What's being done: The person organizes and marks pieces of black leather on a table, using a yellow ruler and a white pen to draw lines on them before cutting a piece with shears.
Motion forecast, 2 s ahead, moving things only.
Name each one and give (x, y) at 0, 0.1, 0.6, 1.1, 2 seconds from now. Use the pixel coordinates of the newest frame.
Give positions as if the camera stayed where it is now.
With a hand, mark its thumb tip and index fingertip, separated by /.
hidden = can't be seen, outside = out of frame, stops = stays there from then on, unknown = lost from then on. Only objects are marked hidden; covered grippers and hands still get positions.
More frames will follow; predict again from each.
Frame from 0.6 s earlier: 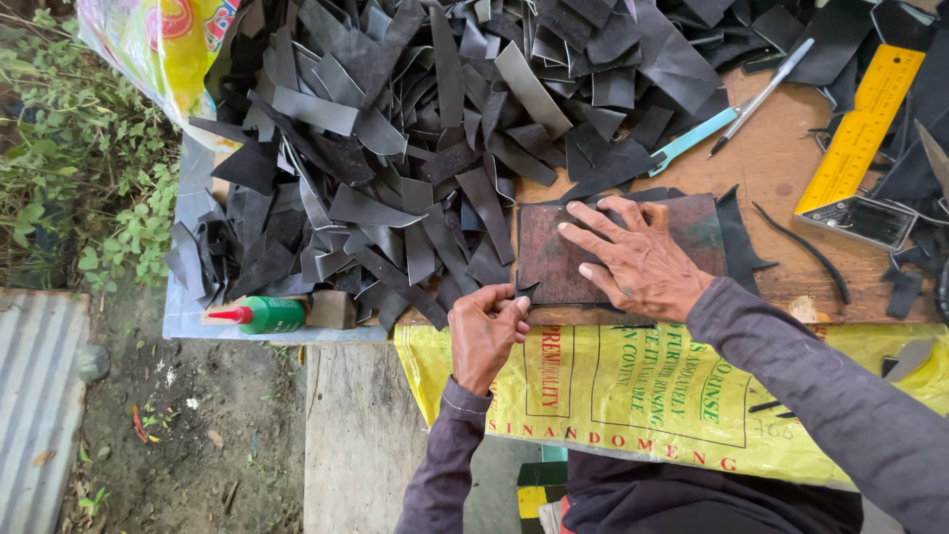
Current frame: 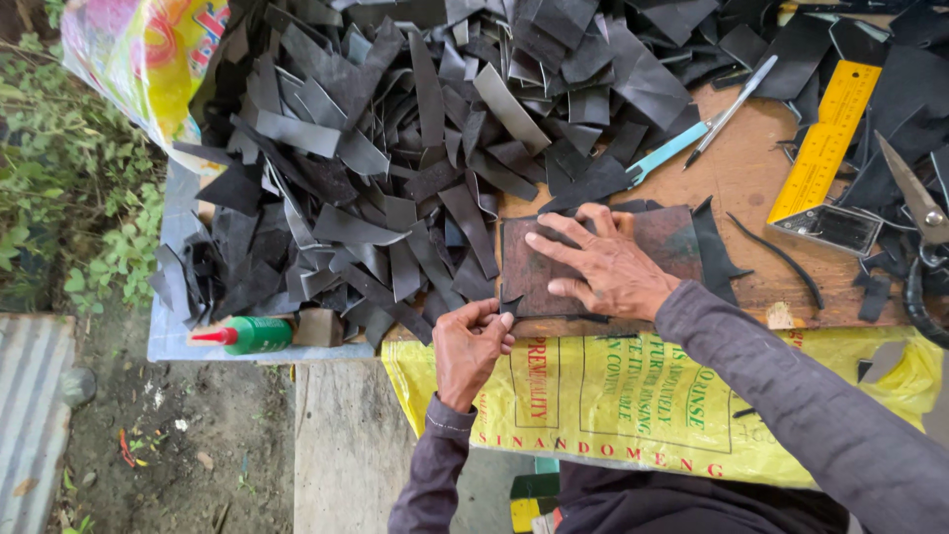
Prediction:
left hand: (507, 314)/(501, 300) (503, 312)/(497, 298) (504, 315)/(498, 295) (506, 314)/(501, 296) (536, 278)/(532, 241)

